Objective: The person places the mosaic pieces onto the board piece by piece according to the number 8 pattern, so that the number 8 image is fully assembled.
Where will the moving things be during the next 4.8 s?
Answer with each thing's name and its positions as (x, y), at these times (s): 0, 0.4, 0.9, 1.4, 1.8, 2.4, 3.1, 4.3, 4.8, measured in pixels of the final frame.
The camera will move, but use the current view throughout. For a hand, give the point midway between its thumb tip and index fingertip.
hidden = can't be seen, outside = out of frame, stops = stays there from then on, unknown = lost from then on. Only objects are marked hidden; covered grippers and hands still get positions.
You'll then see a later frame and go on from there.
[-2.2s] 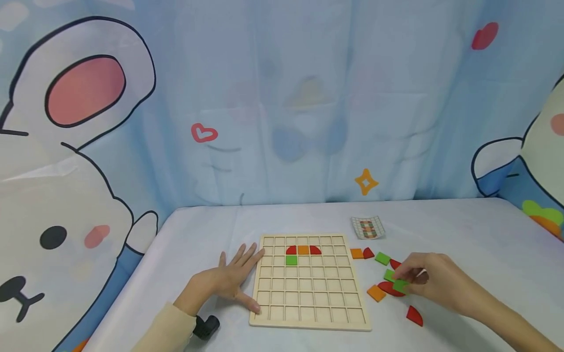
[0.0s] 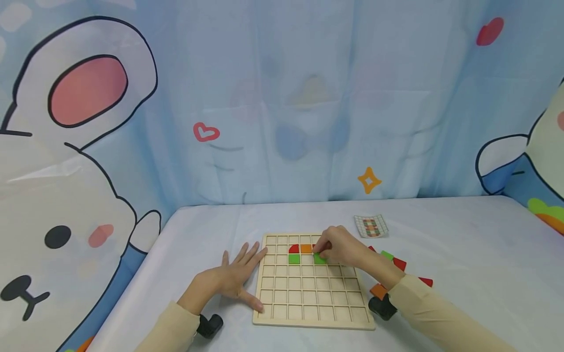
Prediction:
red quarter-circle tile: (418, 316) (418, 316) (418, 316) (418, 316) (418, 316) (419, 316) (405, 313) (393, 300) (344, 269)
right hand: (330, 253) (332, 254) (343, 256) (379, 282) (402, 293) (417, 303) (421, 308) (401, 301) (353, 267)

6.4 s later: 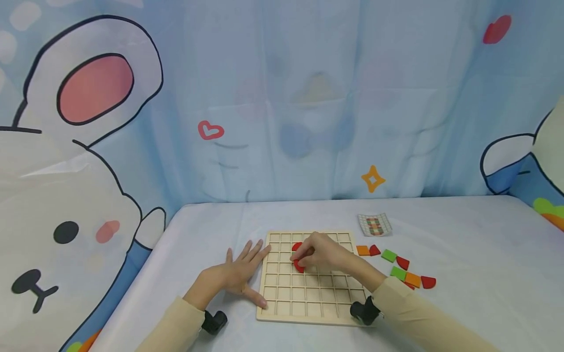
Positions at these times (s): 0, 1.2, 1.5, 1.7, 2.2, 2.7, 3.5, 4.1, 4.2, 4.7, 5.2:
orange square tile: (382, 291) (382, 291) (382, 291) (382, 291) (382, 291) (386, 291) (386, 292) (387, 292) (387, 291) (379, 281) (329, 261)
right hand: (310, 259) (318, 259) (341, 263) (361, 277) (388, 293) (392, 294) (395, 293) (394, 291) (395, 291) (383, 281) (340, 257)

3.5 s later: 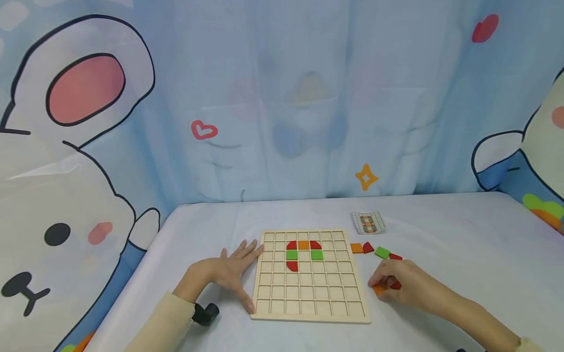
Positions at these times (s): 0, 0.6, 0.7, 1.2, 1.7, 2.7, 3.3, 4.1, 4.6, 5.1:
orange square tile: (379, 288) (380, 289) (380, 287) (372, 278) (323, 259) (304, 264) stops
right hand: (387, 289) (387, 287) (387, 288) (376, 278) (334, 255) (317, 260) (316, 258) (317, 260) (341, 272) (400, 291)

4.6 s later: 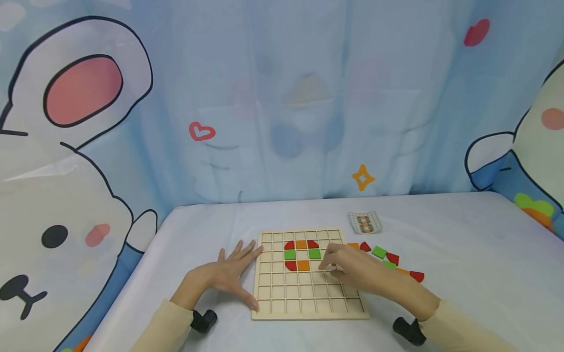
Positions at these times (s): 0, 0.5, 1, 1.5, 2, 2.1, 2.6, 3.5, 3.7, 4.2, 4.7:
red quarter-circle tile: (399, 285) (399, 286) (395, 286) (395, 287) (389, 285) (383, 284) (361, 274) (316, 261) stops
right hand: (339, 271) (397, 289) (403, 287) (405, 284) (399, 284) (395, 283) (370, 272) (329, 256) stops

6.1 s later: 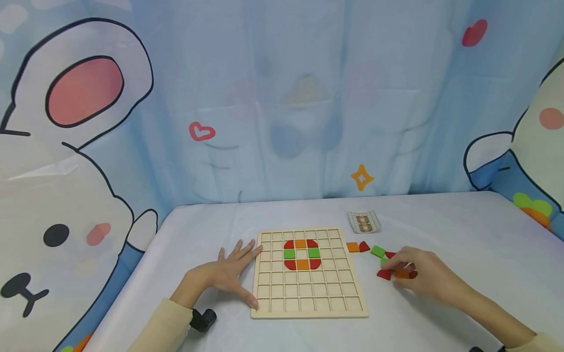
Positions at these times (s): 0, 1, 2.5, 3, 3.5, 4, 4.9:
orange square tile: (401, 274) (400, 273) (335, 268) (306, 272) (304, 274) stops
right hand: (400, 273) (408, 270) (345, 264) (317, 265) (314, 267) (314, 270) (315, 272)

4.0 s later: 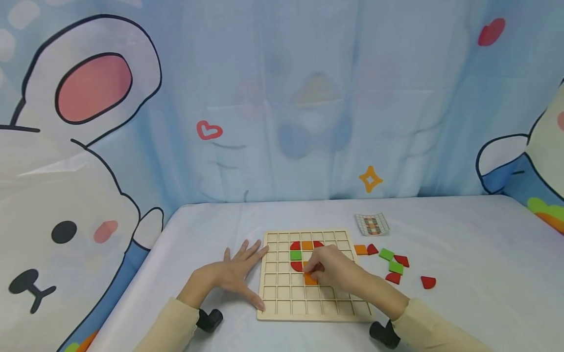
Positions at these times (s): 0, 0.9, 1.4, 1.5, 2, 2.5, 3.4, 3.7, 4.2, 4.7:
red quarter-circle tile: (393, 278) (393, 278) (393, 278) (393, 278) (393, 278) (394, 277) (396, 281) (396, 280) (374, 270) (313, 269)
right hand: (321, 273) (322, 274) (324, 275) (326, 275) (382, 282) (403, 279) (407, 278) (406, 278) (383, 270) (325, 268)

